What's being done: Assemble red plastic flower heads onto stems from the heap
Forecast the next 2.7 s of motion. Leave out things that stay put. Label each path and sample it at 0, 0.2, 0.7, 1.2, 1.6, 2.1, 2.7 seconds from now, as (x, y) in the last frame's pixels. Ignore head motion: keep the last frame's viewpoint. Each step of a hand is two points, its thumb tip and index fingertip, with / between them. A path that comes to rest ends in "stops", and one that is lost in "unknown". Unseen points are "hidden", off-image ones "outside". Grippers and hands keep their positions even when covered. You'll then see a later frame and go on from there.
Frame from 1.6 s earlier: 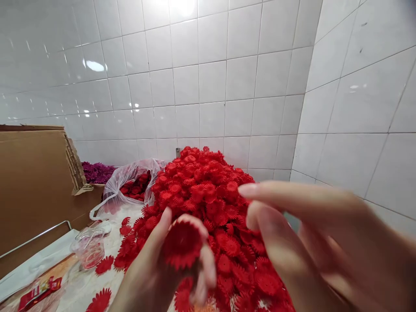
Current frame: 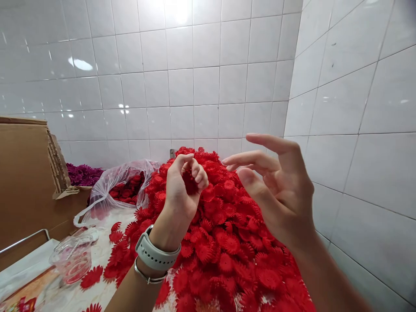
stack of red flower petals: (189, 179) (192, 180) (198, 182) (198, 179) (193, 179) (186, 180) (223, 168)
left hand: (193, 155)/(192, 175) (195, 157)/(186, 181) (200, 158)/(200, 173) (200, 159)/(199, 174) (196, 161)/(190, 184) (190, 156)/(191, 183) (212, 141)/(232, 165)
right hand: (237, 170)/(242, 142) (244, 165)/(248, 144) (242, 165)/(241, 151) (249, 161)/(248, 149) (248, 163)/(248, 150) (233, 166)/(232, 159) (214, 186)/(224, 185)

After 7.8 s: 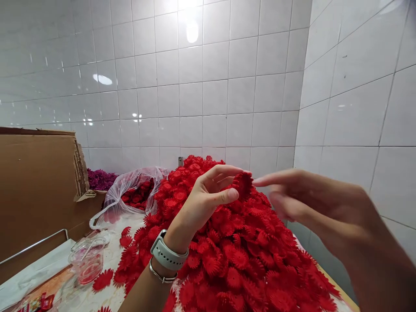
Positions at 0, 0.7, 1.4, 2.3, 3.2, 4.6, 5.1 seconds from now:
stack of red flower petals: (242, 185) (247, 187) (244, 181) (242, 181) (252, 175) stops
left hand: (242, 192)/(244, 175) (253, 204)/(248, 177) (250, 198)/(247, 175) (238, 182)/(236, 188) (227, 178)/(221, 181) (247, 182)/(248, 180) (250, 184)/(250, 181)
right hand: (283, 220)/(271, 210) (244, 198)/(254, 198) (245, 190)/(243, 195) (248, 180)/(250, 187) (259, 169)/(258, 176) (248, 186)/(256, 183) (250, 184)/(252, 189)

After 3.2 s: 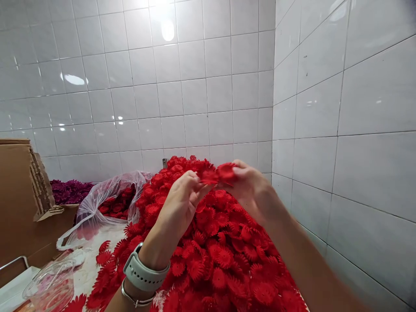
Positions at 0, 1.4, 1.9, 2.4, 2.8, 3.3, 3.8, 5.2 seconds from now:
stack of red flower petals: (225, 174) (223, 173) (223, 173) (225, 175) (234, 171) (216, 173) (219, 179) (213, 176)
left hand: (201, 179)/(195, 182) (218, 182)/(218, 180) (221, 183)/(221, 180) (204, 173)/(202, 176) (197, 175)/(195, 179) (213, 179)/(213, 178) (217, 181)/(218, 180) (216, 180)/(211, 178)
right hand: (232, 167)/(231, 174) (218, 187)/(226, 182) (222, 183)/(223, 189) (232, 177)/(241, 186) (239, 167)/(245, 175) (216, 177)/(215, 178) (219, 182)/(224, 180) (213, 180)/(212, 185)

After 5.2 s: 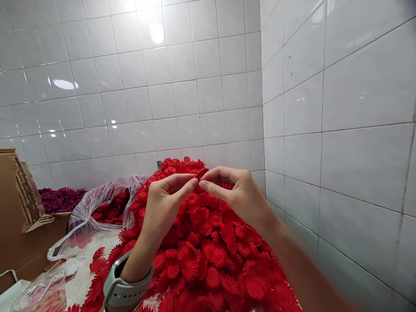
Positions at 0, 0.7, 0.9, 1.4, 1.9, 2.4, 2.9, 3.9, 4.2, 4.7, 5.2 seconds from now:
stack of red flower petals: (200, 178) (201, 178) (201, 178) (201, 179) (208, 169) (219, 164) (209, 173) (200, 180) (203, 181) (196, 182) (206, 183)
red fringed flower piece: hidden hidden hidden hidden (192, 172) (195, 175) (172, 168) (176, 170) (178, 170) (174, 176) (181, 177)
left hand: (202, 181)/(199, 179) (200, 178)/(202, 177) (199, 178)/(201, 177) (199, 181)/(198, 180) (196, 178)/(196, 180) (200, 181)/(203, 173) (174, 170)/(174, 170) (177, 175)/(172, 166) (179, 175)/(177, 166) (181, 176)/(183, 178) (191, 177)/(193, 176)
right hand: (199, 182)/(199, 186) (202, 183)/(205, 181) (202, 184)/(203, 182) (205, 181)/(206, 189) (217, 169)/(227, 177) (228, 166)/(243, 176) (212, 169)/(215, 180) (201, 177)/(204, 167) (205, 172)/(205, 172) (199, 180)/(197, 178) (208, 169)/(209, 169)

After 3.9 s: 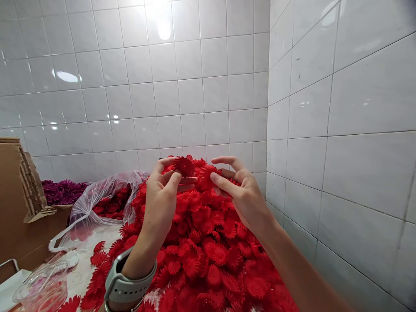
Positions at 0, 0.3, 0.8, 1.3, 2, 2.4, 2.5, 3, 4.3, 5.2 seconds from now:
stack of red flower petals: (207, 178) (211, 179) (204, 179) (214, 181) (209, 180) (223, 178) (219, 177) (204, 175) (216, 175) (213, 175)
red fringed flower piece: (184, 166) (185, 167) (182, 172) (189, 173) hidden hidden hidden hidden hidden hidden
left hand: (185, 171)/(180, 162) (186, 171)/(185, 163) (188, 172)/(190, 175) (199, 174)/(200, 173) (216, 185)/(221, 180) (196, 173)/(192, 172) (199, 178)/(197, 177) (206, 178)/(207, 171) (214, 182)/(217, 172) (211, 176)/(208, 173)
right hand: (209, 174)/(211, 165) (214, 170)/(213, 170) (207, 178)/(204, 175) (216, 167)/(217, 167) (210, 171)/(213, 163) (220, 167)/(221, 160) (219, 178)/(224, 169) (203, 183)/(208, 187) (218, 182)/(220, 190) (214, 189)/(217, 190)

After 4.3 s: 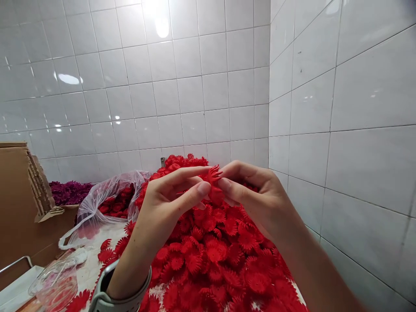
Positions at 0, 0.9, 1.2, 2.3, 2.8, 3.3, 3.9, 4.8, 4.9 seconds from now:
stack of red flower petals: (213, 176) (210, 175) (213, 176) (231, 187) (208, 174) (212, 174) (213, 174) (223, 178) (221, 171)
left hand: (211, 182)/(214, 172) (208, 177)/(206, 174) (213, 185)/(216, 183) (190, 173)/(193, 171) (204, 175)/(217, 178) (212, 183)/(217, 179) (215, 182)/(222, 180) (200, 177)/(198, 184) (199, 176)/(198, 182)
right hand: (214, 182)/(217, 190) (212, 189)/(214, 190) (215, 187)/(214, 193) (228, 195)/(230, 195) (208, 179)/(204, 181) (207, 181)/(213, 180) (209, 182)/(214, 182) (224, 180)/(235, 189) (227, 171)/(239, 183)

